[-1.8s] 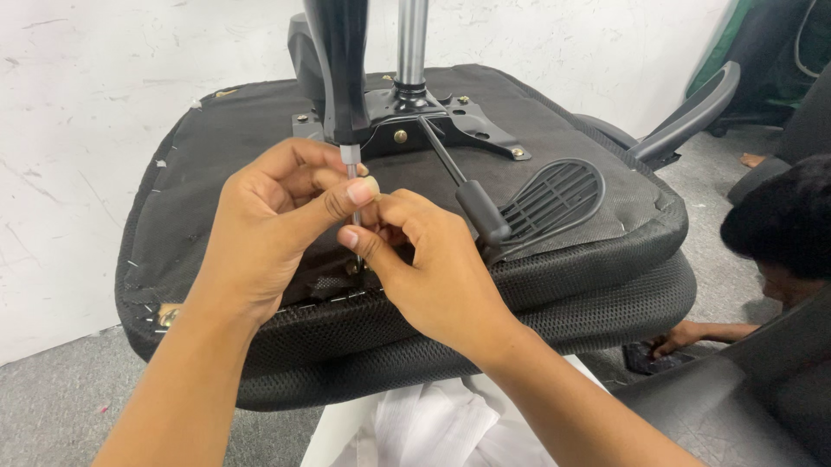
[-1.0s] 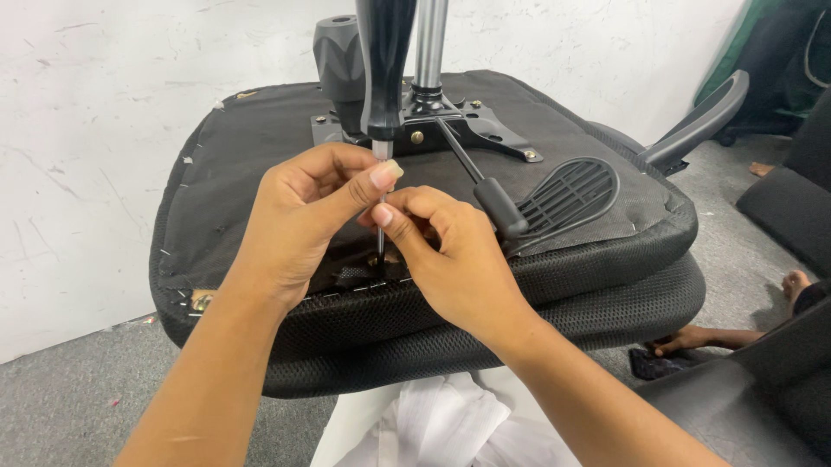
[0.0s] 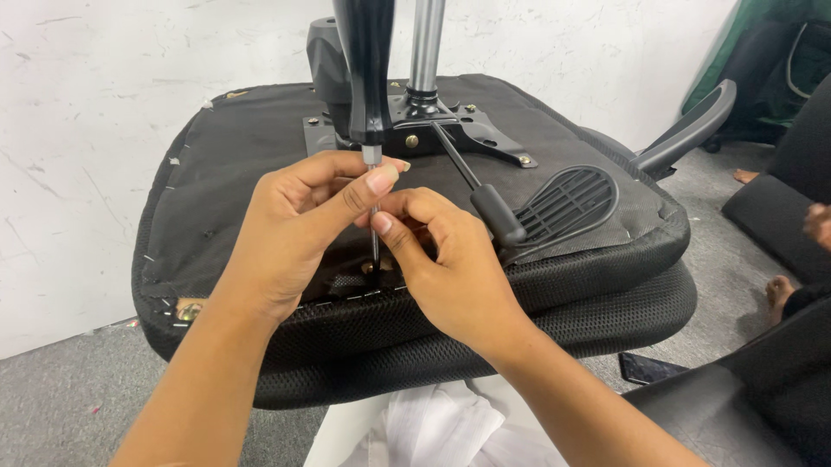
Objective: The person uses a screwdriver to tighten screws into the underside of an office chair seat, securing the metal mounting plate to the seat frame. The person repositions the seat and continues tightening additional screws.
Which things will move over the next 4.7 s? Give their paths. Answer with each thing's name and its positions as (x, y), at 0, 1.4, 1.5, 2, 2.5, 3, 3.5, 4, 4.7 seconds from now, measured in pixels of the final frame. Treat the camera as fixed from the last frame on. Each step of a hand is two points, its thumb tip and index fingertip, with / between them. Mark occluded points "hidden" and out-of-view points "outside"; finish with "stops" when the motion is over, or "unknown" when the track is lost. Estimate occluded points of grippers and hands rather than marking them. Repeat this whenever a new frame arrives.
black-handled screwdriver: (371, 125) (366, 126) (366, 124) (366, 121) (366, 124) (350, 134) (369, 134) (348, 131) (377, 139)
left hand: (380, 178)/(396, 168) (381, 181)/(370, 179) (377, 176)/(374, 183) (383, 182)/(378, 178) (375, 175)/(385, 183) (379, 177)/(383, 181) (377, 177)/(386, 181) (374, 178)/(369, 178) (386, 187)/(371, 187)
right hand: (377, 220)/(368, 220) (361, 231)/(369, 220) (365, 231)/(362, 220) (359, 235)/(363, 227) (365, 232)/(368, 230) (357, 241)/(371, 234) stops

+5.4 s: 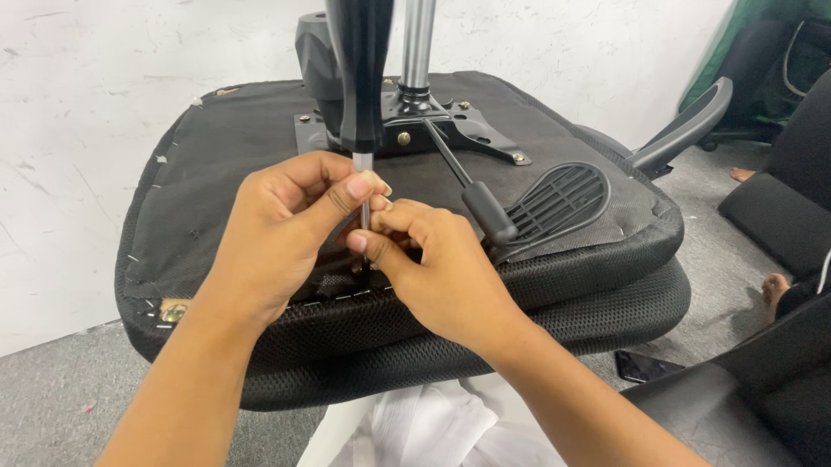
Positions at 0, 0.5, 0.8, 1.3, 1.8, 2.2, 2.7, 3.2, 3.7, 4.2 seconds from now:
black-handled screwdriver: (361, 132) (341, 133) (346, 126) (349, 129) (355, 122) (353, 125) (354, 124) (345, 128) (355, 125) (357, 125)
left hand: (362, 177)/(372, 190) (379, 180)/(376, 179) (372, 179)/(378, 173) (372, 179)/(397, 165) (371, 175)/(376, 173) (374, 180)/(387, 166) (364, 170)/(373, 172) (377, 188)/(384, 163) (366, 179)/(367, 175) (372, 180)/(378, 174)
right hand: (354, 238)/(376, 253) (346, 244)/(367, 254) (345, 243)/(359, 240) (350, 246)/(355, 236) (351, 233)/(355, 237) (349, 238)/(365, 244) (358, 231)/(353, 223) (355, 241)/(362, 232) (346, 238)/(373, 239) (352, 235)/(362, 247)

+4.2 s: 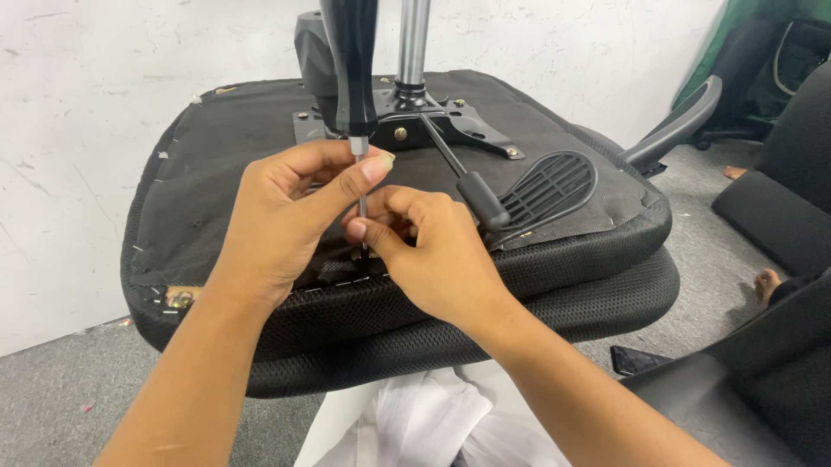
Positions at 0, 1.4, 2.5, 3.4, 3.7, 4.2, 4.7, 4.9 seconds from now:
right hand: (353, 223)/(362, 235) (354, 218)/(367, 227) (350, 216)/(368, 228) (349, 215)/(369, 225) (359, 220)/(356, 218) (351, 225)/(370, 219) (364, 224)/(361, 226) (358, 222)/(362, 226)

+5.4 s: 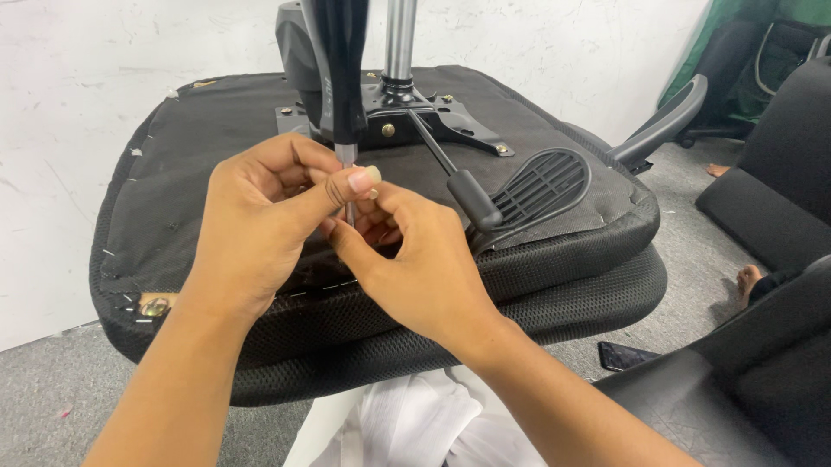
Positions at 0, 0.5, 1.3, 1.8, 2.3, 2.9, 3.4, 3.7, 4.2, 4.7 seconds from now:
black-handled screwdriver: (344, 123) (329, 112) (348, 122) (338, 124) (328, 122) (328, 128) (334, 132) (326, 127) (323, 126) (338, 131)
left hand: (357, 176)/(348, 182) (344, 160)/(362, 170) (359, 175)/(356, 176) (340, 167)/(363, 177) (359, 178)/(360, 178) (346, 170)/(375, 183) (356, 186)/(360, 185) (351, 181)/(356, 184) (348, 176)/(357, 178) (352, 189)/(362, 166)
right hand: (331, 232)/(348, 236) (341, 230)/(350, 247) (327, 241)/(372, 245) (342, 241)/(342, 247) (335, 237)/(338, 235) (343, 245)/(342, 229) (333, 249)/(338, 214) (344, 243)/(337, 244) (337, 245)/(345, 247) (325, 254)/(348, 236)

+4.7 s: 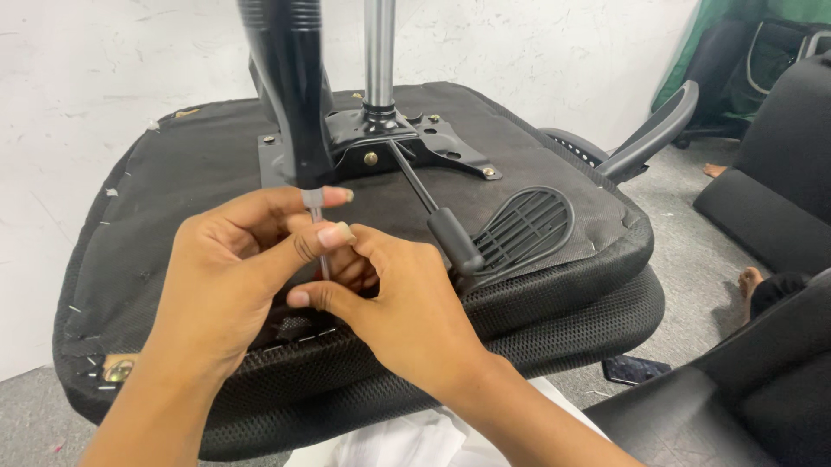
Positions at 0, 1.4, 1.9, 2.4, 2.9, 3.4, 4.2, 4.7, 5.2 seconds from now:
black-handled screwdriver: (308, 166) (288, 156) (299, 161) (306, 154) (307, 155) (296, 152) (306, 156) (295, 149) (297, 157)
left hand: (325, 226)/(336, 200) (322, 212)/(334, 196) (315, 214)/(317, 208) (317, 208)/(336, 209) (320, 210)/(326, 208) (315, 206)/(335, 207) (326, 220)/(330, 206) (315, 208)/(338, 202) (323, 212)/(317, 218)
right hand: (298, 296)/(324, 274) (330, 282)/(315, 275) (298, 292)/(321, 275) (310, 278)/(343, 280) (300, 288)/(348, 283) (312, 281)/(320, 288) (301, 290)/(337, 283) (320, 280)/(324, 277) (295, 292)/(322, 278)

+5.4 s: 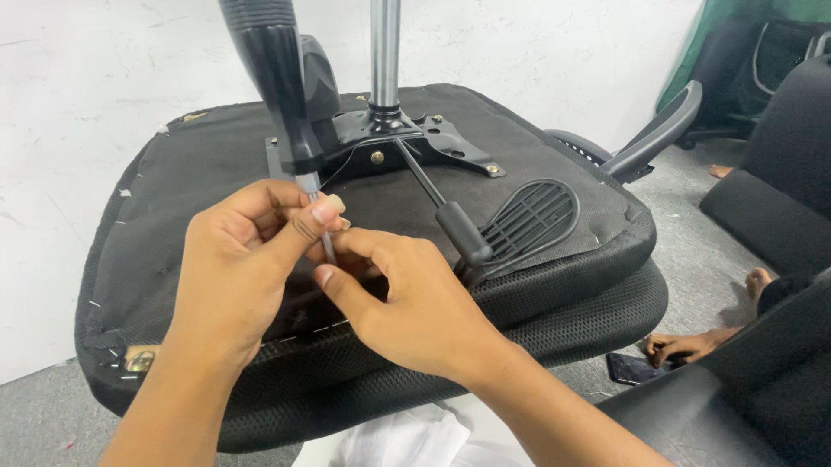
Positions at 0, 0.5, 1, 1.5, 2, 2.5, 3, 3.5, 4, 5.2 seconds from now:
black-handled screwdriver: (300, 152) (314, 152) (305, 153) (297, 160) (306, 153) (294, 165) (295, 157) (305, 156) (300, 154) (318, 149)
left hand: (327, 204)/(329, 211) (334, 213)/(333, 208) (328, 205)/(334, 215) (342, 219)/(347, 208) (329, 206)/(323, 217) (338, 217)/(345, 207) (322, 198)/(356, 203) (333, 218)/(338, 209) (321, 202)/(351, 209) (342, 220)/(345, 207)
right hand: (323, 276)/(327, 274) (318, 281)/(336, 266) (313, 283)/(323, 287) (319, 280)/(333, 277) (324, 277)/(331, 280) (306, 284)/(341, 280) (323, 273)/(340, 281) (310, 287)/(358, 287) (321, 282)/(340, 283) (323, 279)/(342, 274)

